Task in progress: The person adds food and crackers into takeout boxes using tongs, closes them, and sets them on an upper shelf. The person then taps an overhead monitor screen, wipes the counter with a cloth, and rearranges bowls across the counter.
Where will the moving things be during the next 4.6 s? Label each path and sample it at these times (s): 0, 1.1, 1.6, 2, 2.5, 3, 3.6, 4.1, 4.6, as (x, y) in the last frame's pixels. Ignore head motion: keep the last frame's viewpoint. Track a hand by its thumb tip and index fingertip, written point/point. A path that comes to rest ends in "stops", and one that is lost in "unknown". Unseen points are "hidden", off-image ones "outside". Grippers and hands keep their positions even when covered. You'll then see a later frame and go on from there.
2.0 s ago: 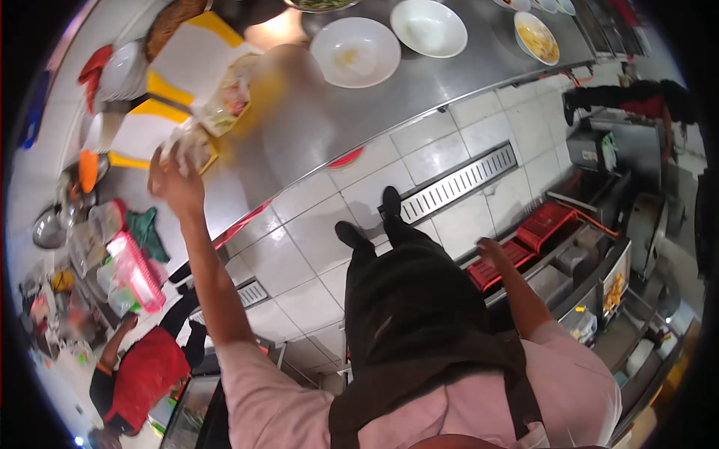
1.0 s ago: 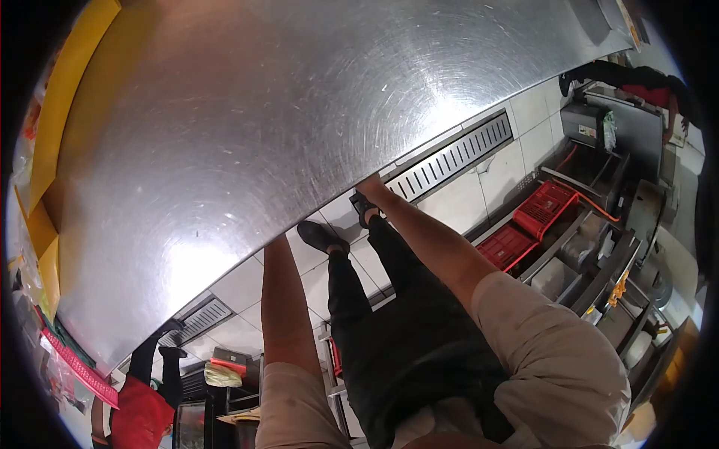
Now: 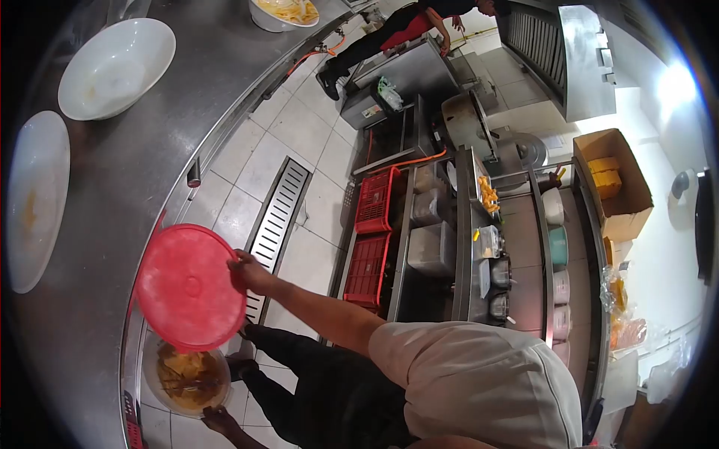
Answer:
round red lid: (191, 287) (143, 284) stops
clear plastic tub of crackers: (189, 375) (225, 373) (222, 380) (236, 424) outside outside outside outside outside
metal tongs: (189, 382) (227, 383) (216, 395) (228, 442) outside outside hidden hidden hidden
left hand: (207, 406)/(202, 402) (252, 414)/(239, 405) (254, 415)/(240, 408) (273, 448)/(255, 443) outside outside outside outside outside
right hand: (227, 261)/(224, 259) (209, 313)/(206, 304) (240, 390)/(223, 382) (258, 435)/(239, 429) outside outside unknown

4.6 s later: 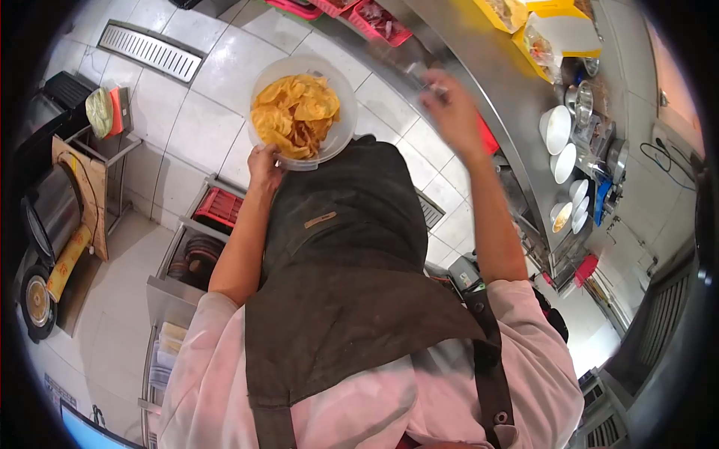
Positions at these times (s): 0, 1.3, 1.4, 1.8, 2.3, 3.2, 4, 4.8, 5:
clear plastic tub of crackers: (301, 112) (317, 110) (317, 110) (316, 109) (314, 112) (320, 112) (315, 106) (295, 108) (306, 108)
metal tongs: (422, 77) (365, 132) (363, 133) (358, 136) (353, 128) (364, 112) (512, 119) (567, 103) (560, 92)
large yellow cracker: hidden hidden hidden hidden hidden hidden (484, 59) (555, 67) (550, 59)
right hand: (425, 97)/(428, 77) (380, 158)/(381, 138) (376, 156)/(379, 136) (368, 160)/(372, 137) (362, 155)/(367, 131) (377, 141)/(383, 132) (509, 149)/(520, 135) (559, 126)/(573, 118) (553, 109)/(566, 102)

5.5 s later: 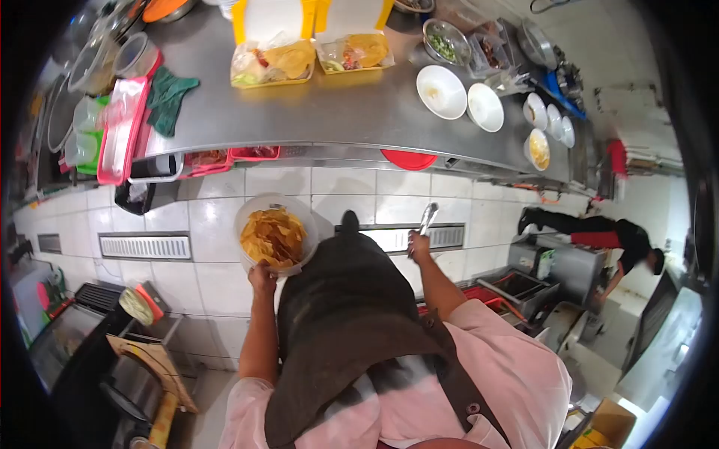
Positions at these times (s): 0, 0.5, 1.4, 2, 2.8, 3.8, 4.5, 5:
yellow and white takeout box: (354, 38) (354, 38) (354, 38) (354, 38) (354, 38) (354, 38) (397, 35) outside
round red lid: (408, 159) (411, 168) (365, 171) (355, 163) hidden (373, 143) hidden hidden
clear plastic tub of crackers: (275, 235) (323, 221) (345, 179) hidden hidden hidden hidden hidden
metal tongs: (426, 222) (423, 178) (394, 178) (376, 166) hidden hidden hidden hidden
large yellow cracker: (366, 48) (366, 48) (366, 48) (366, 48) (366, 48) (366, 48) (397, 64) outside
left hand: (267, 263)/(265, 262) (312, 254)/(307, 249) (339, 170)/(338, 167) (343, 158)/(326, 158) (337, 170)/(334, 164) (314, 97)/(316, 104) (344, 53)/(344, 57) outside
right hand: (412, 231)/(410, 234) (411, 171)/(410, 175) (383, 178)/(385, 179) (366, 168)/(374, 161) (353, 177)/(360, 168) (406, 29)/(401, 29) (419, 40)/(406, 41) outside

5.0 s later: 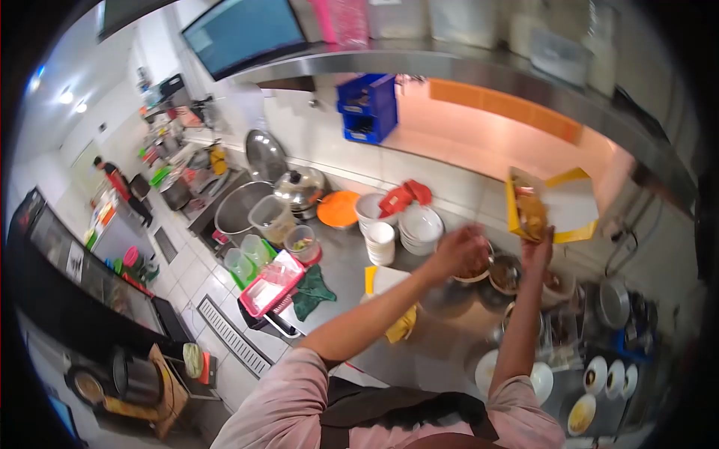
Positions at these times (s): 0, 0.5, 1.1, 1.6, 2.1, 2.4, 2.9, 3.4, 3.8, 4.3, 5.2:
yellow and white takeout box: (546, 207) (536, 163) (537, 157) stops
left hand: (483, 241)/(485, 230) (349, 315)/(353, 311) (304, 336)/(303, 332) (258, 154)/(258, 141) (220, 81)/(203, 75) (315, 256)/(323, 246) (199, 45)/(179, 44) (197, 50)/(177, 49) (215, 31)/(192, 28) (216, 55)/(194, 52) (217, 31)/(198, 28)
right hand: (552, 227)/(543, 217) (544, 166)/(555, 177) (578, 192)/(588, 185) (530, 231)/(537, 225) (413, 296)/(421, 293) (402, 348)/(404, 356) (402, 341)/(404, 341) (433, 339)/(436, 336) (427, 340)/(429, 337) (434, 339)/(436, 339) (455, 346)/(456, 347)

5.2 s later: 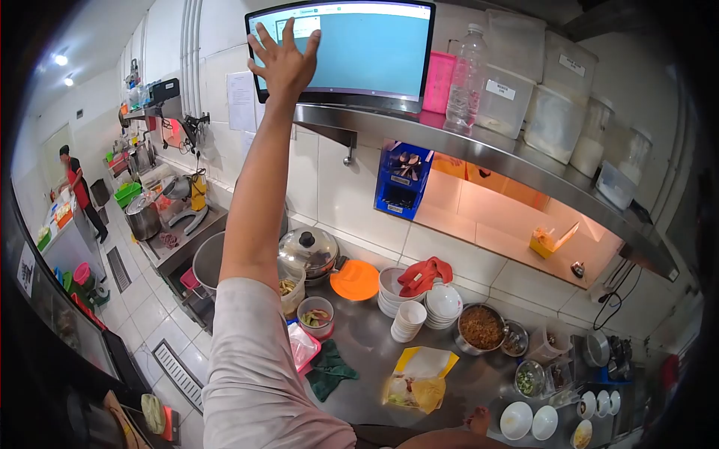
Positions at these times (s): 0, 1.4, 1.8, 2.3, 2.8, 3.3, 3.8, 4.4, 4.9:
yellow and white takeout box: (418, 379) (424, 379) (427, 377) (425, 380) (444, 376) (488, 242) (492, 221) (503, 214) (501, 209)
large yellow cracker: (428, 393) (429, 393) (426, 392) (425, 393) (453, 388) (505, 255) (505, 231) (515, 219) (524, 213)
left hand: (320, 37)/(288, 19) (417, 383)/(420, 385) (389, 392)/(389, 391) (403, 378)/(406, 371) (418, 375)/(426, 372) (468, 255)/(477, 250) (483, 227)/(480, 225) (492, 209)/(496, 208) (464, 407)/(467, 410)
right hand: (479, 406)/(478, 407) (451, 394)/(443, 397) (460, 402)/(455, 402) (436, 387)/(435, 382) (462, 387)/(467, 371) (525, 288)/(525, 278) (452, 415)/(449, 410) (451, 422)/(448, 417) (433, 427)/(422, 422)

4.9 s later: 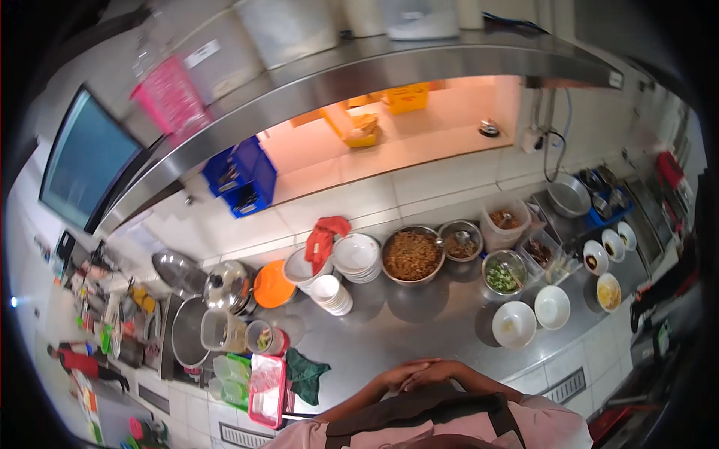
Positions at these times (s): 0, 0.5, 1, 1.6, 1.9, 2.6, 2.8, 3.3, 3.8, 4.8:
green cloth: (306, 374) (306, 374) (306, 374) (318, 373) (429, 380) (462, 304) (448, 326) (337, 353) (355, 351) (355, 351)
white bowl with sauce smear: (513, 324) (513, 324) (513, 324) (513, 324) (513, 324) (513, 324) (513, 324) (513, 324) (517, 321) (538, 341)
empty white bowl: (552, 308) (552, 308) (552, 308) (552, 308) (552, 308) (552, 308) (552, 308) (552, 308) (581, 330) (584, 290)
left hand: (424, 358)/(437, 354) (327, 388)/(335, 378) (331, 395)/(344, 392) (334, 370)/(316, 362) (450, 386)/(437, 370) (477, 316)/(475, 294) (455, 341)/(460, 321) (367, 344)/(355, 333) (517, 334)/(508, 323) (546, 353)/(536, 351)
right hand: (409, 388)/(399, 386) (317, 434)/(303, 414) (325, 381)/(312, 392) outside outside (478, 448)/(475, 444) (461, 429)/(459, 426) (541, 366)/(540, 361) (587, 341)/(581, 338) (589, 296)/(581, 295)

